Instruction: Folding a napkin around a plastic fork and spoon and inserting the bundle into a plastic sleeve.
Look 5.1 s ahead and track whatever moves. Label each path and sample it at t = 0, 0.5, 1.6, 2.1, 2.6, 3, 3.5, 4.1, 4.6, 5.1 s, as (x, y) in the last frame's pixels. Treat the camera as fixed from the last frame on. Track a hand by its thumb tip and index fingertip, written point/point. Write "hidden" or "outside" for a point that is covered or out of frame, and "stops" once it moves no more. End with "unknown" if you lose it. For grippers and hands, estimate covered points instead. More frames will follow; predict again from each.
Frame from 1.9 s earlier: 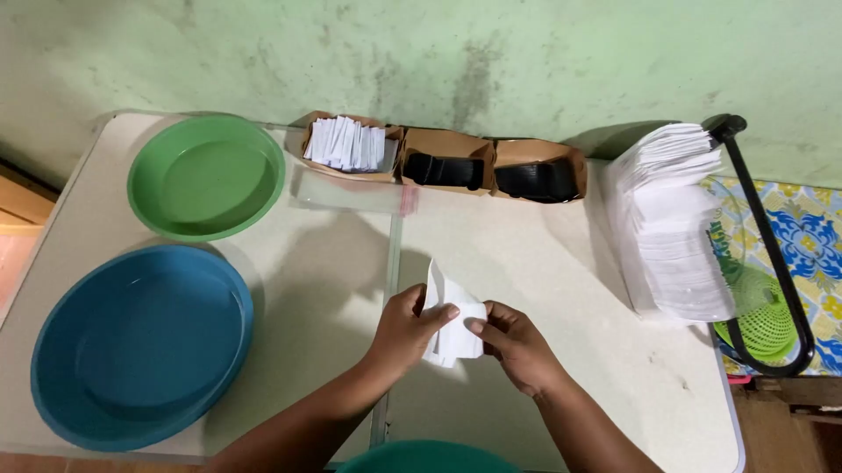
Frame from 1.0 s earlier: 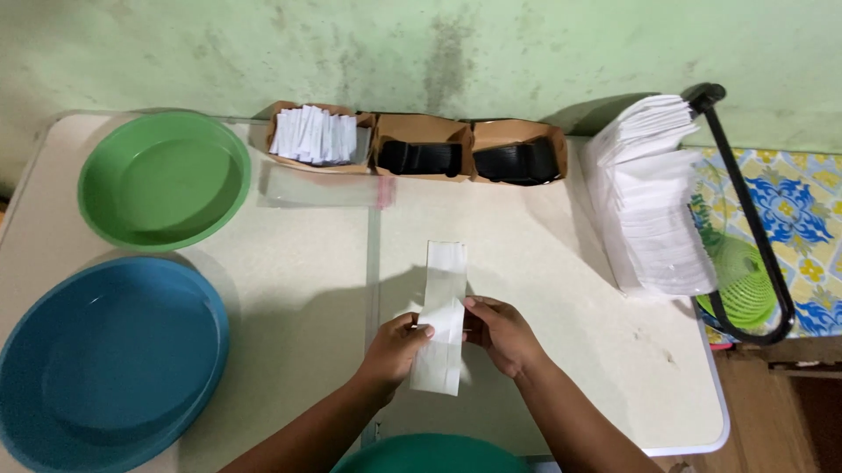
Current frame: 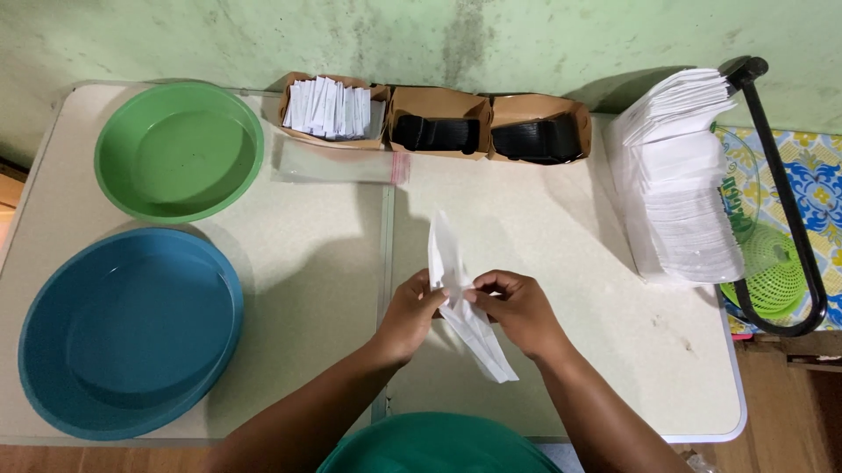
white paper napkin: (460, 302) (470, 258) (468, 269) (466, 267) stops
left hand: (455, 285)/(455, 277) (436, 260)/(438, 233) (429, 242)/(438, 233) (427, 264)/(441, 246) (427, 283)/(432, 268) (435, 289)/(433, 267) (439, 295)/(432, 266) (438, 314)/(433, 267) (443, 314)/(433, 267) (427, 262)/(428, 263)
right hand: (470, 295)/(473, 292) (496, 262)/(491, 250) (503, 242)/(503, 224) (500, 262)/(494, 236) (494, 281)/(494, 278) (493, 282)/(492, 278) (494, 267)/(493, 267) (493, 261)/(493, 260) (490, 252)/(490, 256) (490, 267)/(487, 258)

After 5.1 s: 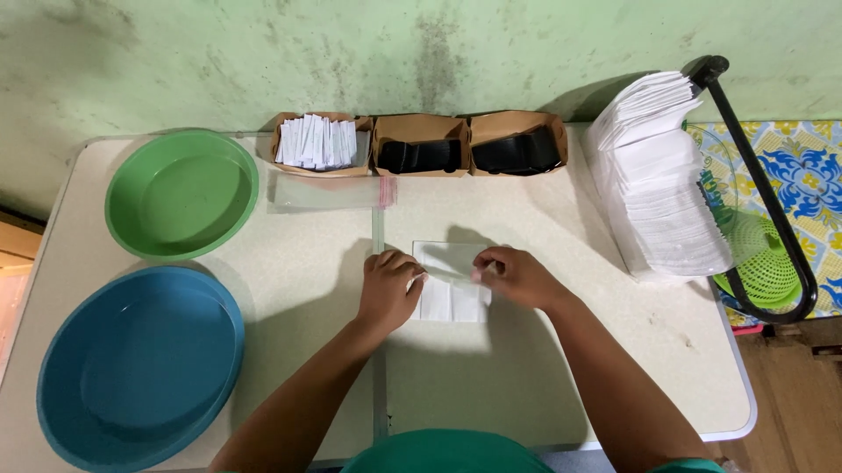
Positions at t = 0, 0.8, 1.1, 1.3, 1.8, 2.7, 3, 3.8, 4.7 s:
white paper napkin: (451, 280) (448, 279) (440, 275) (441, 271) (448, 286) (456, 271) (471, 252) (454, 262) (449, 266)
left hand: (420, 278)/(421, 279) (420, 270)/(410, 255) (426, 271)/(423, 260) (426, 274)/(422, 263) (424, 278)/(416, 247) (413, 273)/(413, 266) (409, 271)/(400, 254) (428, 297)/(426, 297) (423, 294)/(414, 296)
right hand: (478, 277)/(476, 269) (480, 267)/(490, 249) (441, 298)/(442, 263) (427, 318)/(438, 272) (479, 299)/(494, 255) (491, 261)/(487, 262) (500, 245)/(497, 239) (459, 297)/(457, 292) (491, 293)/(492, 283)

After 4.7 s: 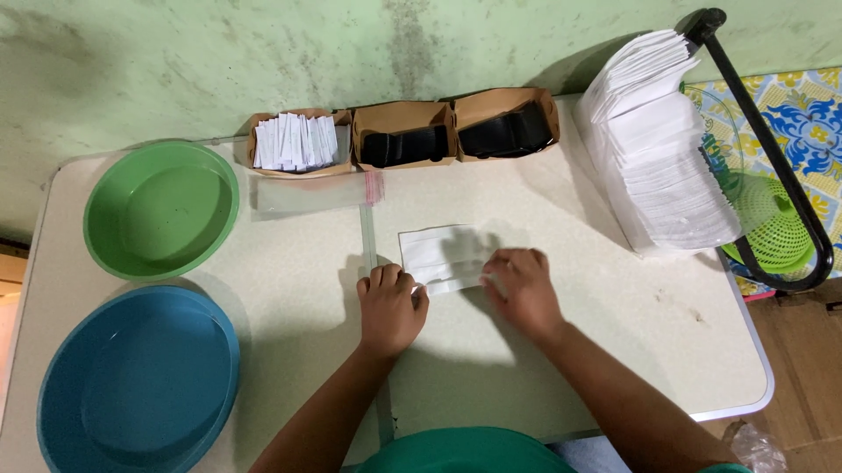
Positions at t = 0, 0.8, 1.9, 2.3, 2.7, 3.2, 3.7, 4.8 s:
white paper napkin: (443, 259) (441, 257) (427, 264) (427, 265) (424, 269) (427, 267) (427, 271) (440, 269)
left hand: (419, 290)/(410, 293) (422, 289)/(409, 292) (409, 289)/(413, 264) (409, 288)/(413, 265) (411, 291)/(412, 265) (413, 292)/(413, 263) (405, 248)/(404, 243) (412, 260)/(405, 258)
right hand: (489, 283)/(489, 272) (465, 324)/(482, 271) (428, 246)/(426, 229) (428, 247)/(425, 232) (432, 253)/(428, 249) (428, 239)/(426, 237) (429, 239)/(426, 235) (460, 242)/(453, 240)

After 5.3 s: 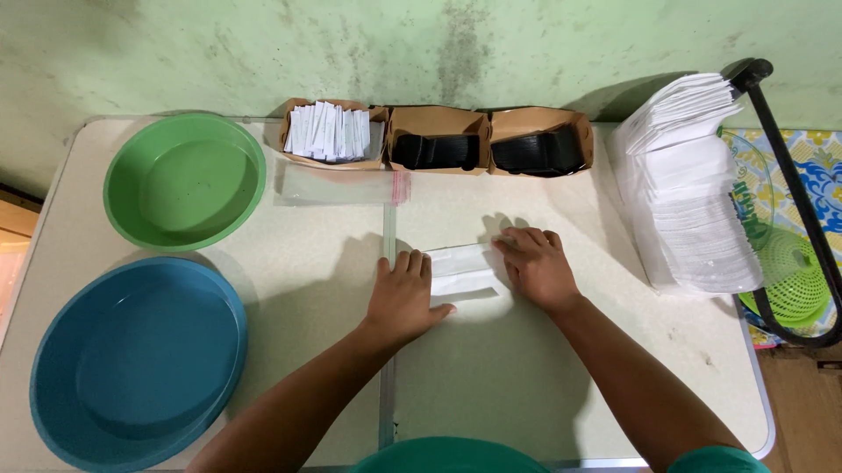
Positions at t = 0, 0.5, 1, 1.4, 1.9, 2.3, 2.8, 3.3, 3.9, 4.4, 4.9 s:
white paper napkin: (462, 269) (447, 281) (444, 277) (436, 287) (440, 288) (445, 279) (468, 295) (479, 331) (478, 325) (439, 306) (427, 304)
left hand: (451, 307)/(425, 261) (439, 300)/(425, 264) (436, 298)/(428, 278) (433, 294)/(420, 276) (435, 306)/(428, 307) (434, 297)/(427, 303) (425, 301)/(428, 303) (440, 335)/(442, 328) (445, 327)/(438, 334) (425, 297)/(436, 284) (411, 286)/(418, 282)
right hand: (509, 256)/(497, 247) (448, 254)/(447, 246) (450, 254)/(447, 250) (446, 288)/(444, 289) (449, 303)/(446, 302) (452, 298)/(448, 296) (497, 308)/(498, 266) (517, 349)/(510, 346) (484, 363)/(485, 298) (447, 296)/(440, 302) (440, 132)/(436, 140)

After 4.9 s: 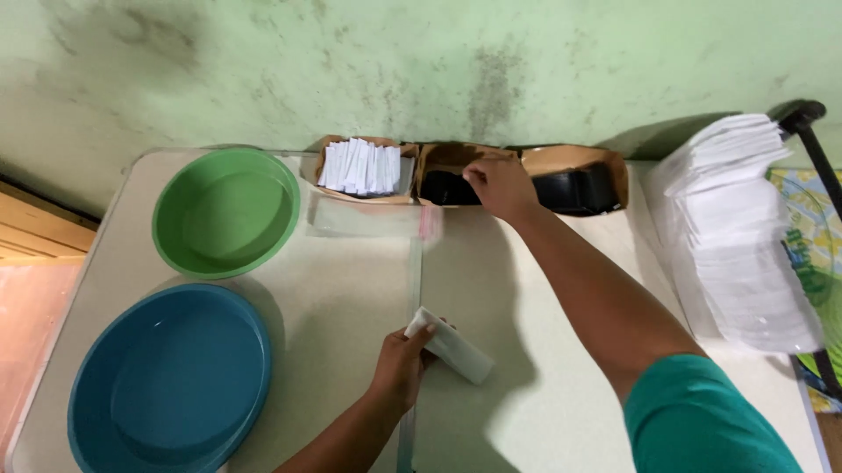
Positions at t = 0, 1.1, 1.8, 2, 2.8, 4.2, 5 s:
white paper napkin: (450, 347) (450, 302) (498, 361) (499, 369) (461, 327) (477, 350) (477, 350)
black plastic spoon: hidden (501, 328) (528, 375) (538, 391) hidden (524, 373) (524, 373)
left hand: (434, 327)/(442, 322) (434, 295)/(446, 291) (499, 369)/(514, 357) (504, 378)/(518, 358) (460, 328)/(474, 342) (443, 334)/(456, 331) (444, 336)/(453, 331)
right hand: (469, 172)/(464, 178) (517, 344)/(512, 311) (522, 380)/(528, 335) (527, 397)/(524, 340) (469, 352)/(474, 348) (611, 213)/(608, 208) (614, 212)/(602, 208)

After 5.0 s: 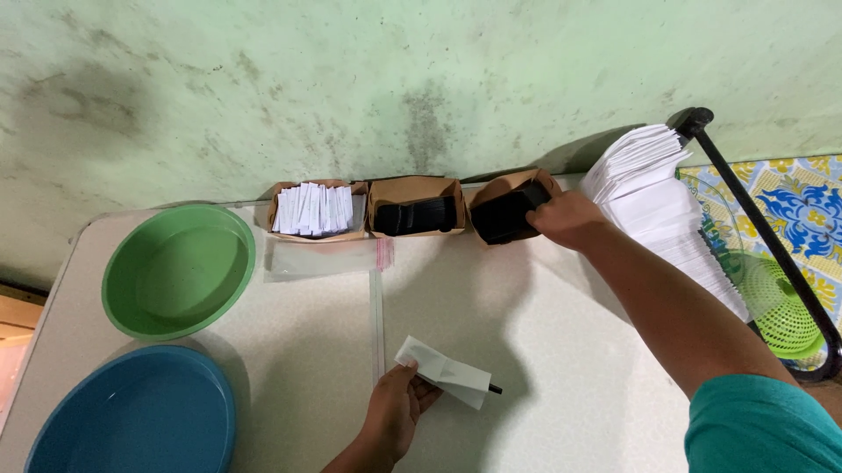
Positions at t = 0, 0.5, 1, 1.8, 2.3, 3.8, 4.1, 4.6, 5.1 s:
white paper napkin: (445, 372) (436, 355) (410, 327) (413, 342) (422, 347) (526, 394) (509, 389) (424, 346) (464, 394)
black plastic spoon: (492, 388) (487, 369) hidden hidden hidden hidden hidden hidden hidden
black plastic fork: hidden (534, 245) (472, 323) (467, 353) (469, 370) (545, 430) (529, 419) (512, 419) (488, 420)
clear plastic sleeve: hidden hidden hidden hidden hidden (333, 261) (341, 278) (394, 337) (413, 380)
left hand: (410, 362)/(420, 356) (401, 348)/(411, 341) (379, 327)/(385, 351) (415, 351)/(425, 334) (427, 356)/(434, 341) (332, 285)/(346, 289) (356, 275)/(361, 278) (397, 336)/(385, 305) (382, 392)/(440, 338)
right hand: (557, 222)/(546, 220) (533, 219)/(527, 211) (488, 332)/(474, 317) (471, 360)/(460, 345) (467, 371)/(467, 359) (523, 376)/(519, 379) (505, 371)/(498, 363) (438, 342)/(432, 339) (468, 382)/(460, 366)

